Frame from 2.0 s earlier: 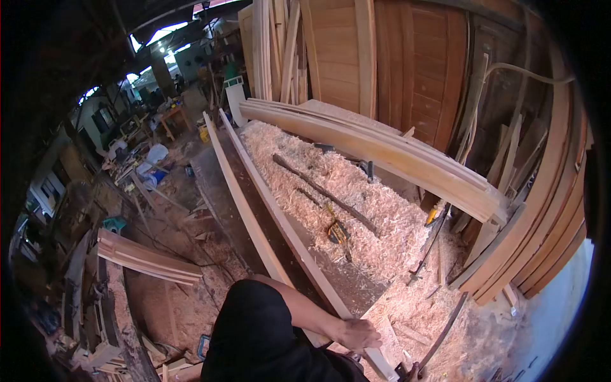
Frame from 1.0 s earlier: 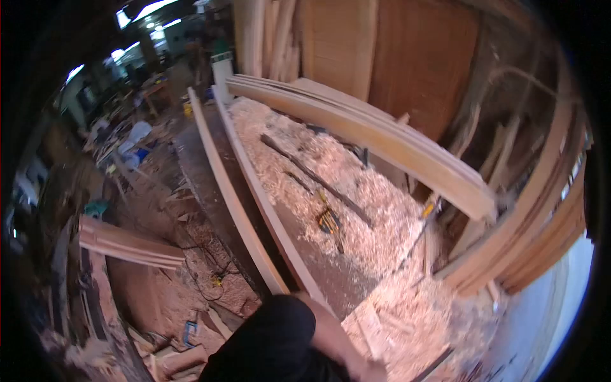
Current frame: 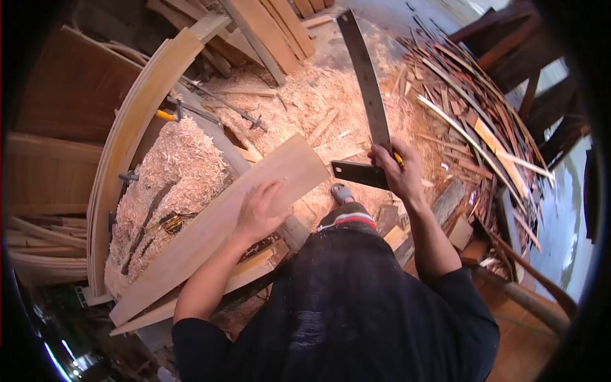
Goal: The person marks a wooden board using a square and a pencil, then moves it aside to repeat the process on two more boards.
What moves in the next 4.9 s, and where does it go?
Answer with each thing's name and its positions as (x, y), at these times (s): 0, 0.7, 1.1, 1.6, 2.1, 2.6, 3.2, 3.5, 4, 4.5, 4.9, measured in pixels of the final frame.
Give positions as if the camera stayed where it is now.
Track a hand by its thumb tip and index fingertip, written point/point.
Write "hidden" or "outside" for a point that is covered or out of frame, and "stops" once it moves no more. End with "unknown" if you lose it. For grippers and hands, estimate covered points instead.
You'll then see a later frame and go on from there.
long pale wooden board: (218, 222) (231, 230) (232, 220) (230, 221) (228, 218) (228, 217) (227, 216) (223, 217) (220, 218) (221, 218) (174, 262)
dark metal try square: (376, 119) (306, 171) (302, 161) (303, 158) (302, 157) (301, 155) (299, 152) (299, 150) (294, 147) (294, 146) (257, 160)
yellow pencil: (398, 159) (351, 208) (345, 197) (383, 195) (368, 180) (356, 189) (350, 191) (333, 172) (310, 141) hidden hidden
left hand: (290, 216)/(281, 180) (298, 223)/(306, 191) (301, 219)/(317, 184) stops
right hand: (375, 148)/(375, 154) (335, 203)/(332, 207) (329, 192)/(327, 196) (375, 189)/(369, 187) (362, 179)/(357, 171) (350, 190)/(345, 179) (345, 194)/(341, 183) (326, 176)/(323, 163) (306, 143)/(303, 135) (349, 189)/(348, 186) (284, 138)/(294, 141)

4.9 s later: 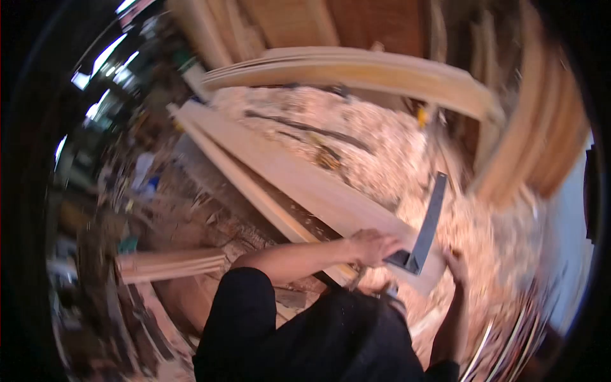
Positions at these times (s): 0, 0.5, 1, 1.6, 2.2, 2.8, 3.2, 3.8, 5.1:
long pale wooden board: (307, 186) (291, 195) (326, 210) (317, 207) (352, 232) (361, 239) stops
dark metal try square: (426, 237) (393, 207) (425, 236) (399, 327) (419, 296) (422, 302) stops
yellow pencil: hidden hidden (426, 294) (418, 349) (419, 333) (419, 339) (419, 339) (454, 346) (428, 336)
left hand: (381, 262)/(400, 245) (361, 252)/(364, 236) (373, 251)/(392, 243) (412, 280)/(415, 283) (401, 289)/(428, 263) (403, 288)/(432, 270) (402, 287)/(432, 269) (402, 286)/(432, 270) (403, 287)/(428, 272)
right hand: (445, 247)/(443, 255) (427, 276)/(424, 268) (420, 296)/(433, 289) (411, 352)/(427, 343) (409, 329)/(427, 327) (411, 334)/(434, 322) (413, 334)/(432, 329) (456, 325)/(456, 323) (429, 334)/(430, 332)

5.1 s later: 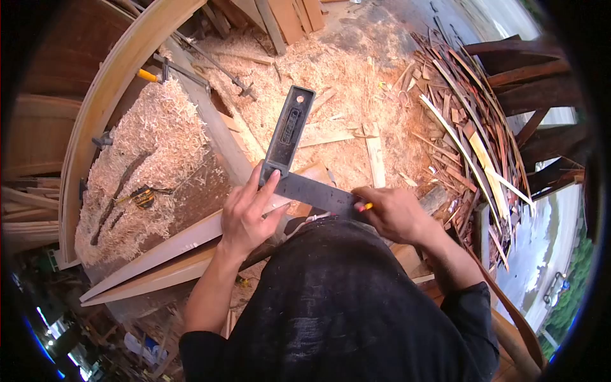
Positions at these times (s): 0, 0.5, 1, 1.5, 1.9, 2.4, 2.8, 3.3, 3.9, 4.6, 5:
long pale wooden board: (195, 236) (179, 249) (176, 257) (176, 257) (178, 257) (184, 256) (187, 254) (184, 261) (142, 233) (146, 263) (133, 269)
dark metal try square: (315, 194) (302, 209) (304, 221) (301, 218) (299, 206) (300, 203) (299, 201) (295, 203) (173, 234) (95, 320) (122, 256)
yellow pencil: (366, 206) (330, 223) (372, 226) (337, 236) (351, 224) (334, 216) (325, 211) (352, 173) (310, 151) (268, 131) (236, 170)
left hand: (282, 207)/(276, 172) (247, 195)/(230, 167) (251, 199)/(232, 180) (252, 200)/(231, 179) (249, 224)/(233, 222) (256, 224)/(239, 228) (257, 223)/(240, 228) (255, 223)/(236, 225) (151, 270)/(141, 277) (94, 312)/(87, 313) (136, 283)/(133, 283)
right hand: (363, 205)/(363, 201) (316, 232)/(293, 236) (367, 215)/(348, 216) (323, 231)/(319, 217) (344, 223)/(342, 212) (330, 218)/(327, 205) (320, 211)/(318, 199) (344, 172)/(344, 154) (277, 98)/(299, 114) (264, 119)/(260, 125) (224, 173)/(220, 164)

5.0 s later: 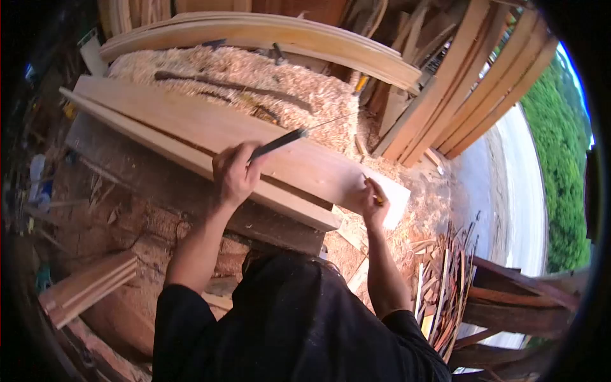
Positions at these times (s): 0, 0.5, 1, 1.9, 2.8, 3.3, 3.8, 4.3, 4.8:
long pale wooden board: (256, 141) (252, 136) (255, 143) (294, 150) (315, 198) (257, 182) (265, 197) (265, 169) (421, 203)
dark metal try square: (307, 131) (310, 134) (312, 133) (300, 267) (292, 243) (298, 271) (277, 254) (270, 231) (410, 205)
yellow pencil: (374, 193) (365, 205) (410, 186) hidden (400, 247) hidden hidden hidden (447, 212)
left hand: (265, 152)/(260, 147) (272, 159)/(266, 158) (281, 173)/(275, 174) (321, 263)/(301, 275) (321, 244)/(303, 251) (328, 264)/(312, 275) (317, 253)/(283, 264) (306, 243)/(279, 251) (418, 244)/(402, 221)
right hand: (368, 186)/(368, 180) (356, 197)/(354, 194) (402, 183)/(405, 177) (411, 210)/(415, 201) (397, 279)/(393, 260) (364, 244)/(355, 257) (403, 221)/(395, 226) (396, 206)/(396, 198) (443, 205)/(440, 206)

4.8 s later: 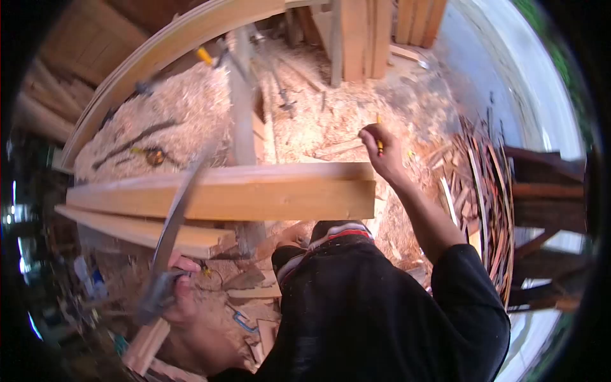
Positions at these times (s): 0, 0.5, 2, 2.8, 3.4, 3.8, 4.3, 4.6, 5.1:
long pale wooden board: (229, 194) (256, 201) (238, 204) (239, 195) (244, 196) (233, 209) (224, 189) (224, 189) (263, 195)
dark metal try square: (172, 229) (338, 209) (343, 215) (345, 211) (344, 217) (348, 209) (321, 197) (324, 222) (336, 230)
yellow pencil: (379, 138) (358, 266) (391, 261) (370, 202) (371, 250) (360, 251) (435, 153) (382, 136) (358, 163)
left hand: (184, 279)/(171, 250) (304, 172)/(303, 161) (319, 183)/(313, 161) (319, 181)/(312, 161) (318, 182)/(312, 161) (316, 178)/(311, 159) (380, 203)/(380, 187) (331, 226)/(314, 217) (342, 237)/(324, 223)
right hand: (363, 132)/(364, 133) (349, 259)/(351, 257) (395, 252)/(389, 239) (364, 199)/(365, 189) (365, 247)/(366, 246) (358, 244)/(355, 246) (421, 161)/(412, 169) (375, 148)/(368, 152) (358, 180)/(346, 180)

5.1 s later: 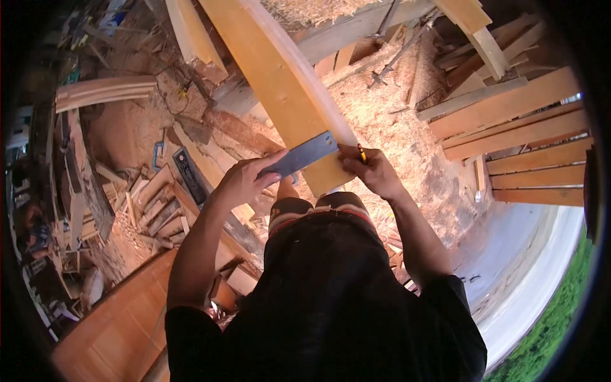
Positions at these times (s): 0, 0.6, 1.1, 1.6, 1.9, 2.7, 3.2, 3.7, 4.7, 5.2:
long pale wooden board: (277, 72) (277, 83) (280, 84) (282, 91) (281, 92) (276, 85) (283, 85) (284, 83) (284, 90) (285, 95)
dark metal try square: (282, 167) (283, 166) (287, 166) (283, 167) (283, 167) (285, 167) (297, 185) stops
yellow pencil: (363, 154) (363, 157) (380, 134) (352, 150) (353, 148) (374, 131) (371, 169) (372, 172) (361, 178) (361, 178)
left hand: (278, 177)/(282, 151) (279, 177)/(285, 149) (277, 177)/(283, 151) (276, 177)/(283, 152) (276, 177)/(284, 151) (278, 179)/(284, 152) (289, 198)/(293, 171) stops
right hand: (346, 162)/(338, 151) (348, 162)/(340, 152) (392, 106)/(357, 122) (333, 162)/(330, 158) (331, 160)/(331, 158) (352, 137)/(342, 137) (356, 177)/(351, 167) (357, 179)/(351, 169) (342, 184)/(342, 181) (341, 183)/(340, 179)

